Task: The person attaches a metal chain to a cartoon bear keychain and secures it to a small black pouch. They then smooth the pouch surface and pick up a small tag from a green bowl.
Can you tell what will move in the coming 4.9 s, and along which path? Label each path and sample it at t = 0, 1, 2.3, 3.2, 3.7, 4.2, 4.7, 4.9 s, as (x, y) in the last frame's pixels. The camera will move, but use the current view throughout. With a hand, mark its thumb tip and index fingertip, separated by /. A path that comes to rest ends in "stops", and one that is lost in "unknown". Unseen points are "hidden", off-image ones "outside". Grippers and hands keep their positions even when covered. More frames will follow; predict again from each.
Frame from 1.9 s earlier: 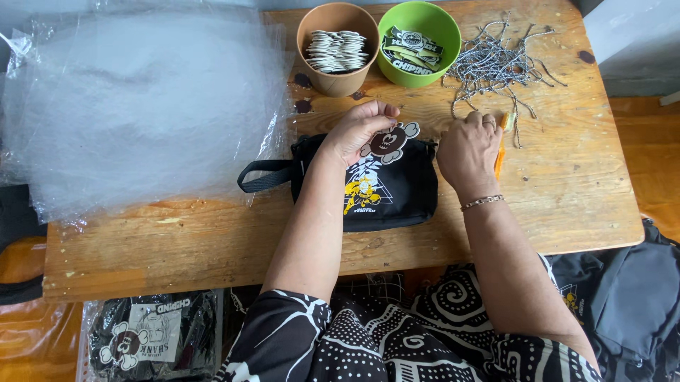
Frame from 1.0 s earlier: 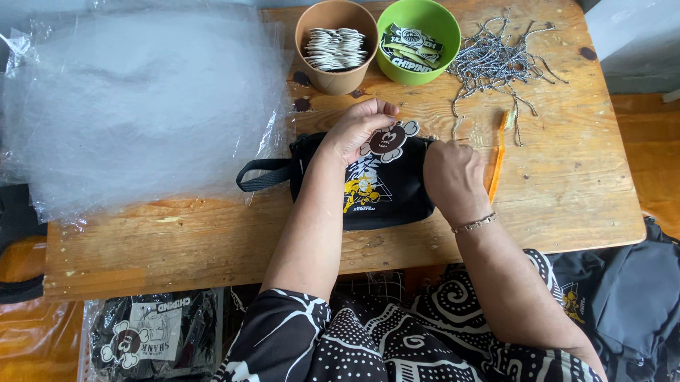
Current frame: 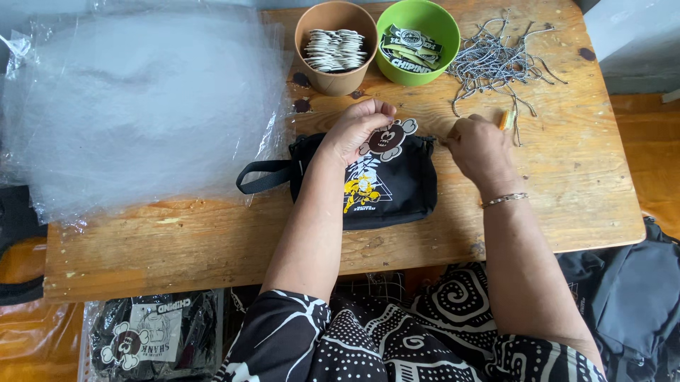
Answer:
cartoon bear keychain tag: (387, 139) (387, 140) (400, 141) (404, 143) (405, 148) (406, 147) (408, 149) (407, 142)
short metal ball chain: (450, 133) (446, 121) (459, 116) (418, 128) (421, 130) (419, 129) (423, 126) (422, 121)
tangled pile of metal chains: (493, 60) (483, 73) (467, 86) (473, 85) stops
left hand: (393, 122)/(394, 113) (394, 124)/(395, 115) (402, 125)/(400, 108) (410, 131)/(410, 113) (411, 135)/(414, 120) (411, 135)/(416, 118) (413, 136)/(419, 120) (410, 132)/(413, 117)
right hand: (451, 141)/(453, 139) (442, 125)/(444, 121) (465, 125)/(469, 125) (422, 133)/(421, 127) (418, 130)/(422, 125) (417, 130)/(419, 126) (421, 126)/(421, 120) (427, 120)/(428, 116)

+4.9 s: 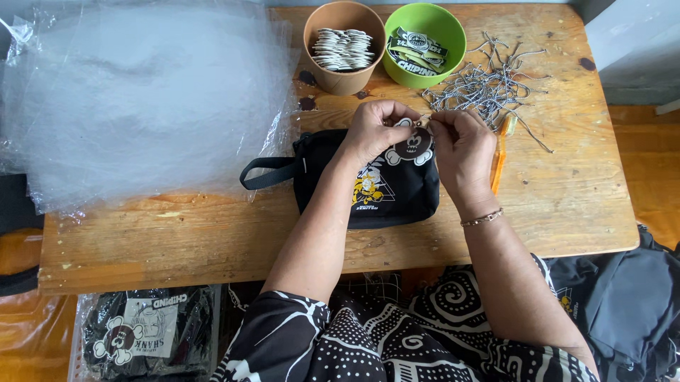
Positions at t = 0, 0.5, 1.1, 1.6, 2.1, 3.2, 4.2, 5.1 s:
left hand: (415, 133)/(418, 119) (414, 128)/(419, 115) (423, 130)/(426, 117) (424, 132)/(428, 118) (420, 127)/(422, 113) (422, 128)/(427, 112) (419, 118)/(431, 111) (424, 123)/(426, 113)

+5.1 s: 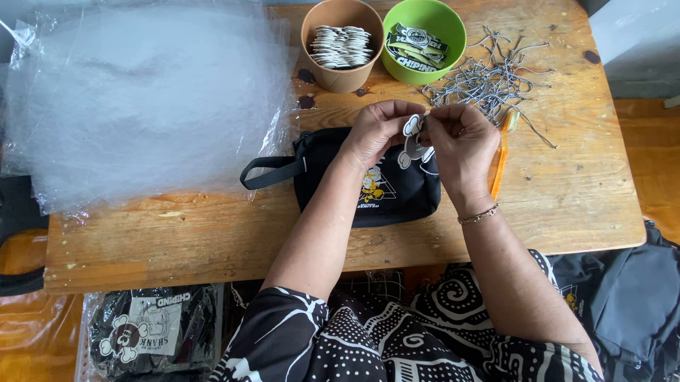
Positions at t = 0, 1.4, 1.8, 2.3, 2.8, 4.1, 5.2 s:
cartoon bear keychain tag: (416, 145) (414, 156) (397, 160) (399, 172) (401, 173) (400, 168) (402, 179)
short metal ball chain: (426, 119) (410, 120) (398, 143) (417, 139) (419, 139) (419, 124) (423, 140)
left hand: (423, 120)/(425, 110) (399, 105)/(390, 89) (377, 99)/(368, 85) (392, 112)/(390, 95) (395, 114)/(396, 99) (413, 114)/(403, 97) (411, 134)/(408, 137)
right hand: (430, 121)/(433, 114) (417, 123)/(419, 120) (408, 175)/(404, 169) (447, 127)/(441, 103) (455, 130)/(449, 106) (410, 126)/(415, 123) (424, 145)/(423, 143)

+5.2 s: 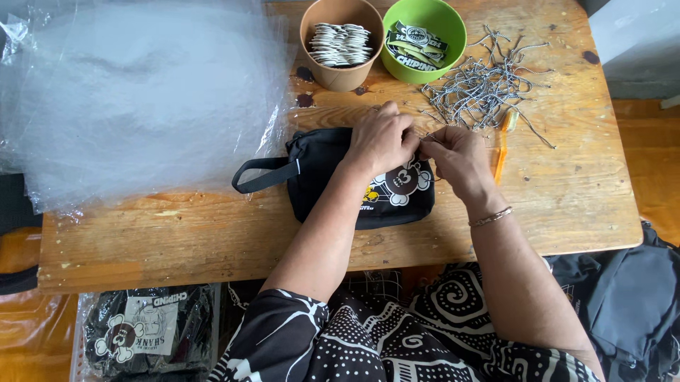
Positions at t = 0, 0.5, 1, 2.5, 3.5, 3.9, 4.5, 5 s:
short metal ball chain: (423, 140) (412, 139) (410, 138) (406, 137) (413, 129) stops
left hand: (411, 133)/(408, 136) (405, 139)/(404, 137) (402, 138)/(403, 133) (396, 127)/(397, 118) (401, 132)/(410, 122) (405, 133)/(413, 124) stops
right hand: (423, 145)/(422, 143) (416, 145)/(413, 144) (411, 146)/(409, 145) (409, 146)/(408, 145) (410, 135)/(411, 131) (416, 134)/(417, 133) (414, 132)/(415, 130) (414, 133)/(413, 127)

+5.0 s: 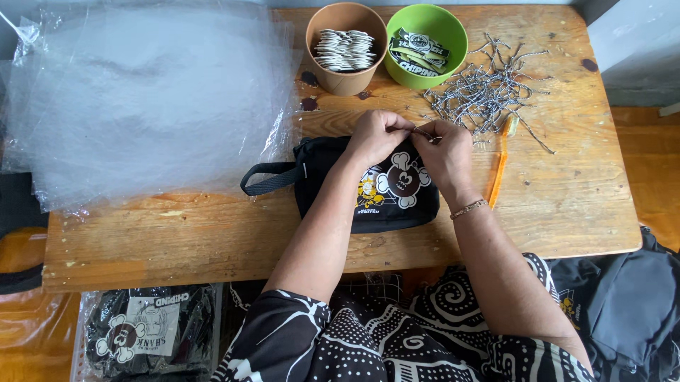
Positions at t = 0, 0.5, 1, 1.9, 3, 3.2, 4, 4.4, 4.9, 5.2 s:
left hand: (409, 134)/(416, 127) (405, 132)/(414, 125) (407, 133)/(414, 125) (402, 128)/(407, 113) (415, 130)/(419, 121) (415, 138)/(420, 125) (409, 131)/(422, 131) (410, 122)/(417, 125) (414, 123)/(411, 110) (420, 134)/(418, 120)
right hand: (416, 136)/(415, 130) (414, 138)/(421, 127) (412, 135)/(421, 124) (414, 128)/(417, 125) (417, 129)/(405, 121) (418, 128)/(408, 120) (410, 137)/(413, 131) (412, 132)/(408, 132) (401, 141)/(424, 146) (413, 128)/(428, 137)

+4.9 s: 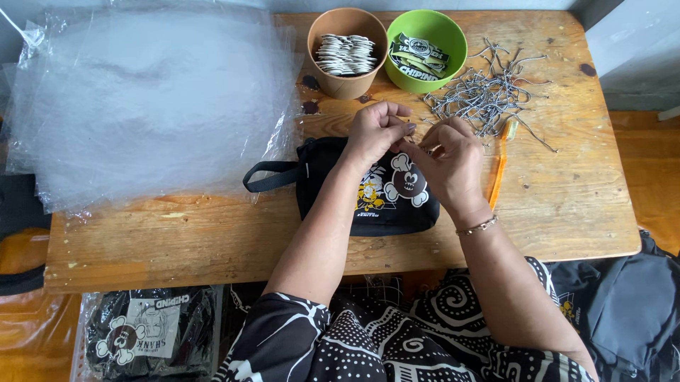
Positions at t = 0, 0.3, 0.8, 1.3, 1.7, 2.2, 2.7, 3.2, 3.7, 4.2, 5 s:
cartoon bear keychain tag: (409, 180) (415, 178) (416, 178) stops
short metal ball chain: (409, 142) (412, 137) (417, 141) (425, 139) (423, 140) (416, 140) (415, 144) (413, 148) (415, 149) (417, 150) (415, 143)
left hand: (413, 127)/(411, 114) (420, 137)/(417, 124) (420, 135)/(415, 130) (422, 138)/(413, 136) (426, 133)/(416, 134) (414, 133)/(418, 134) (413, 143)/(411, 140) (412, 158)/(413, 137) (417, 156)/(426, 145) (420, 152)/(418, 151) (417, 132)/(417, 141)
right hand: (401, 145)/(423, 149) (412, 132)/(427, 140) (410, 149)/(416, 140) (420, 137)/(429, 129) (411, 144)/(414, 143) (417, 134)/(415, 137) (420, 136)/(419, 139) (412, 147)/(418, 142) (419, 146)/(420, 139) (421, 145)/(424, 140) (421, 136)/(419, 141)

